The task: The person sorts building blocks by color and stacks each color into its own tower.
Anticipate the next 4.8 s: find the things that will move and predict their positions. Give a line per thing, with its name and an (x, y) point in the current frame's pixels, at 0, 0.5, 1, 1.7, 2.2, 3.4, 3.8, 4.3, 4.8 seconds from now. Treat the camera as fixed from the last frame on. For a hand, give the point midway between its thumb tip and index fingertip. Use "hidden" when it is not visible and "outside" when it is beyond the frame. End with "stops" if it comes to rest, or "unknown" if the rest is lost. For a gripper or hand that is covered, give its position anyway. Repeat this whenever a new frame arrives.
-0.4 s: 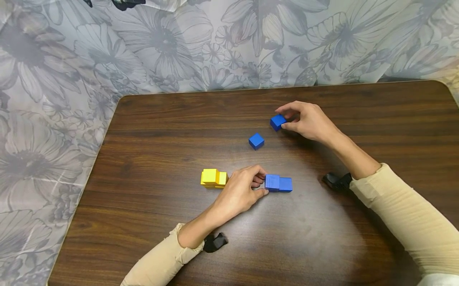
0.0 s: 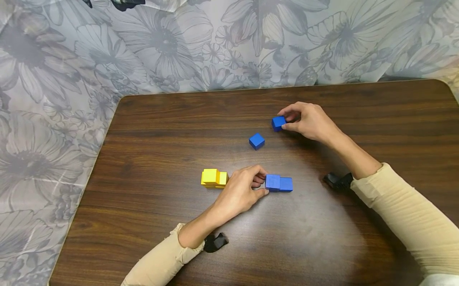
blue cube block: (279, 123) (279, 124) (285, 128) (290, 139) (291, 151) (290, 178) stops
right hand: (288, 121) (289, 122) (295, 126) (300, 138) (302, 151) (299, 180) (297, 183) stops

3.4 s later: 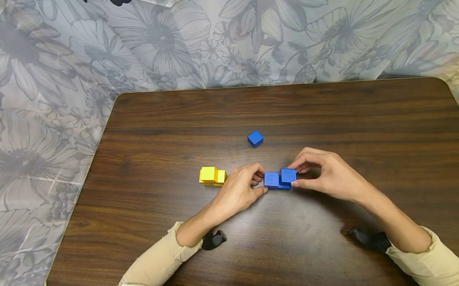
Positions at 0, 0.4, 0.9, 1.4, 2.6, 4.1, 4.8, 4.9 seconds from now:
right hand: (298, 179) (296, 182) (296, 181) (294, 180) (280, 148) (264, 139) (269, 141) (271, 141)

